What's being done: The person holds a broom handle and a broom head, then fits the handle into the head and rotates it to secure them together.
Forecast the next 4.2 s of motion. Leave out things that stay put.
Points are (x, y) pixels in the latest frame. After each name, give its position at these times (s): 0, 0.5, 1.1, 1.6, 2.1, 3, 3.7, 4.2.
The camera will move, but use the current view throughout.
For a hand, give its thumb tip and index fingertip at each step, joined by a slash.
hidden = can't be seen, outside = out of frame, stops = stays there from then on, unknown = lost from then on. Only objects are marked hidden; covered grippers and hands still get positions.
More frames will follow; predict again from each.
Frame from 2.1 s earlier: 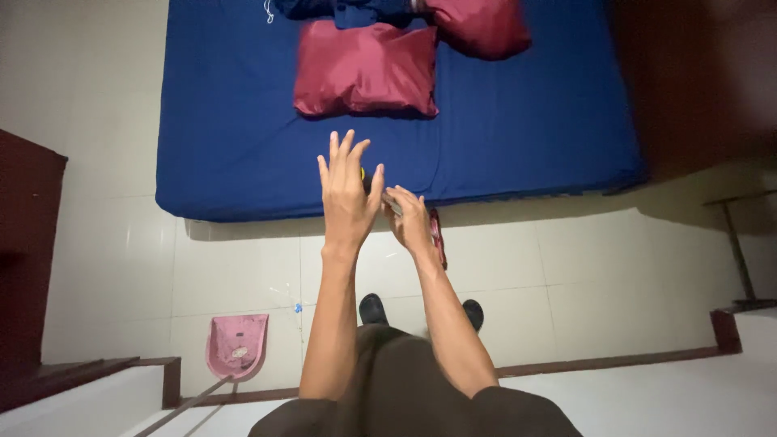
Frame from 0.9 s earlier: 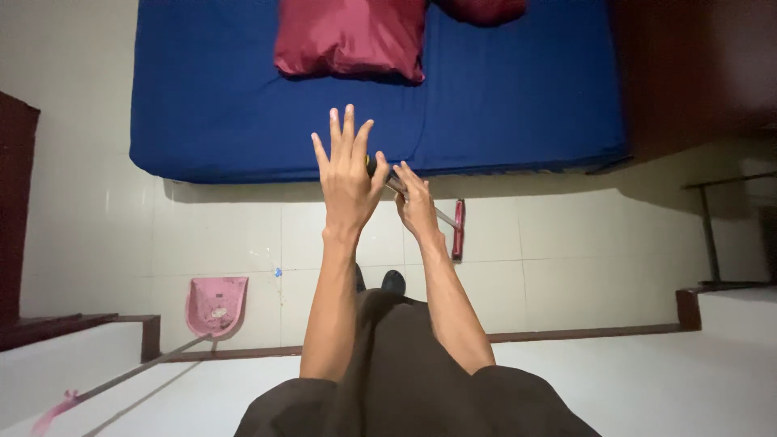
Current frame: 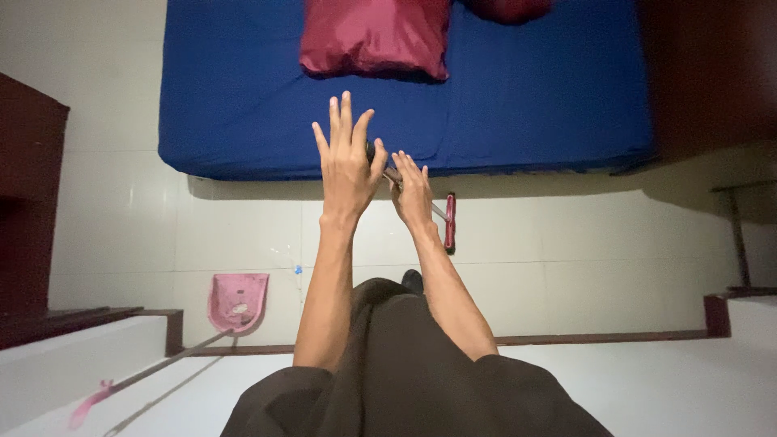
broom with red head and metal handle: (397, 180) (348, 177) (361, 188) (384, 199) (368, 195) (343, 187) (420, 181) (440, 177)
left hand: (377, 143)/(367, 112) (320, 139)/(311, 109) (329, 157)/(325, 129) (359, 171)/(358, 147) (341, 162)/(340, 138) (314, 148)/(309, 112) (393, 151)/(391, 125) (418, 145)/(415, 118)
right hand: (390, 175)/(393, 149) (351, 180)/(351, 150) (370, 194)/(359, 168) (389, 204)/(379, 179) (374, 195)/(363, 172) (345, 186)/(337, 161) (429, 186)/(409, 162) (444, 181)/(425, 157)

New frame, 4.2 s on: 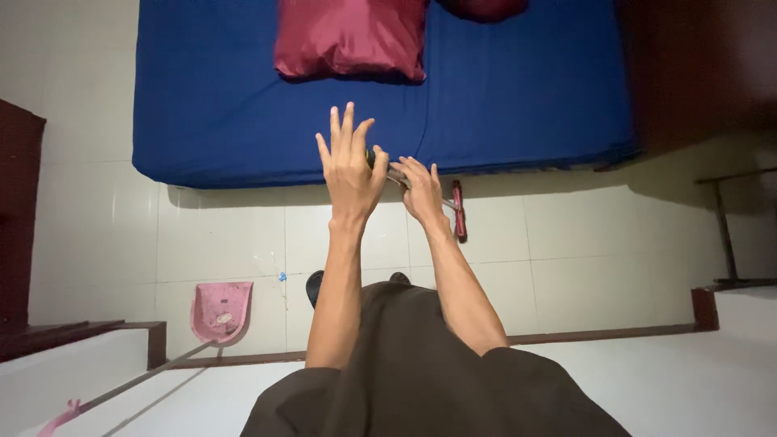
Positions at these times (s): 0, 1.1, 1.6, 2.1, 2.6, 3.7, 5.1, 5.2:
broom with red head and metal handle: (403, 181) (315, 177) (271, 181) (293, 182) (389, 179) (425, 170) (234, 185) (223, 187)
left hand: (375, 149)/(369, 122) (275, 144)/(269, 115) (224, 141)/(221, 108) (242, 145)/(240, 118) (354, 146)/(353, 122) (405, 142)/(401, 118) (189, 151)/(184, 122) (175, 155)/(169, 127)
right hand: (412, 184)/(391, 160) (325, 181)/(309, 158) (283, 184)/(266, 155) (306, 183)/(295, 158) (395, 184)/(382, 162) (421, 176)/(411, 154) (254, 185)/(238, 167) (246, 187)/(229, 170)

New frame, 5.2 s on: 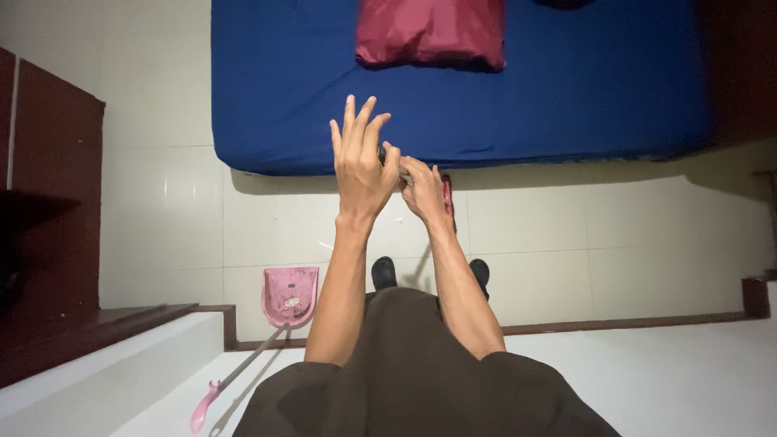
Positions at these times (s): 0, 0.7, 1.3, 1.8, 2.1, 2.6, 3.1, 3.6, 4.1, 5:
broom with red head and metal handle: (406, 177) (403, 187) (449, 196) (530, 188) (559, 183) (560, 182) (484, 178) (420, 184) (424, 181) (532, 167)
left hand: (386, 146)/(386, 118) (385, 154)/(387, 126) (435, 163)/(438, 136) (523, 158)/(528, 134) (556, 157)/(559, 133) (560, 155)/(563, 132) (475, 152)/(479, 130) (399, 151)/(404, 126) (408, 136)/(410, 114) (523, 130)/(525, 110)
right hand: (407, 176)/(392, 160) (393, 184)/(387, 158) (438, 191)/(434, 170) (515, 188)/(507, 164) (542, 183)/(535, 160) (536, 181)/(531, 165) (475, 179)/(461, 166) (416, 183)/(401, 167) (417, 176)/(407, 163) (524, 169)/(512, 147)

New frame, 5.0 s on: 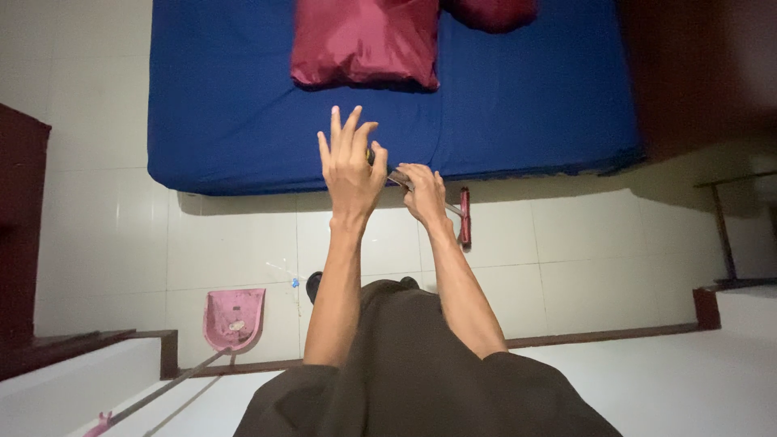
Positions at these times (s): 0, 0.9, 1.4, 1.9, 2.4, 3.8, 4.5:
broom with red head and metal handle: (404, 182) (362, 179) (309, 184) (301, 184) (363, 192) (330, 198) (261, 192)
left hand: (373, 145)/(373, 126) (327, 141)/(325, 121) (267, 143)/(265, 119) (255, 139)/(254, 116) (316, 152)/(315, 132) (289, 163)/(284, 145) (205, 154)/(203, 135)
right hand: (410, 184)/(396, 163) (367, 180)/(356, 162) (328, 190)/(310, 165) (308, 187)/(298, 168) (375, 196)/(354, 172) (339, 198)/(324, 177) (286, 196)/(265, 172)

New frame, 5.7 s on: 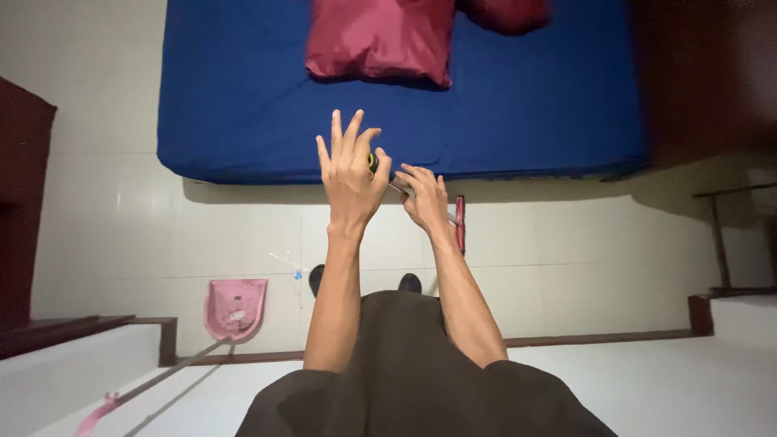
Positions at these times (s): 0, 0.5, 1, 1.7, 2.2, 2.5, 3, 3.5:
broom with red head and metal handle: (407, 191) (453, 191) (459, 185) (394, 174) (327, 172) (302, 173) (320, 177) (385, 184)
left hand: (376, 152)/(377, 134) (436, 158)/(435, 142) (444, 149)/(442, 132) (369, 134)/(368, 117) (288, 130)/(289, 114) (256, 126)/(259, 108) (279, 127)/(280, 105) (350, 144)/(349, 126)
right hand: (409, 194)/(396, 171) (453, 196)/(439, 175) (457, 190)/(443, 168) (401, 180)/(383, 156) (341, 180)/(321, 153) (315, 179)/(296, 152) (325, 183)/(318, 161) (391, 187)/(376, 166)

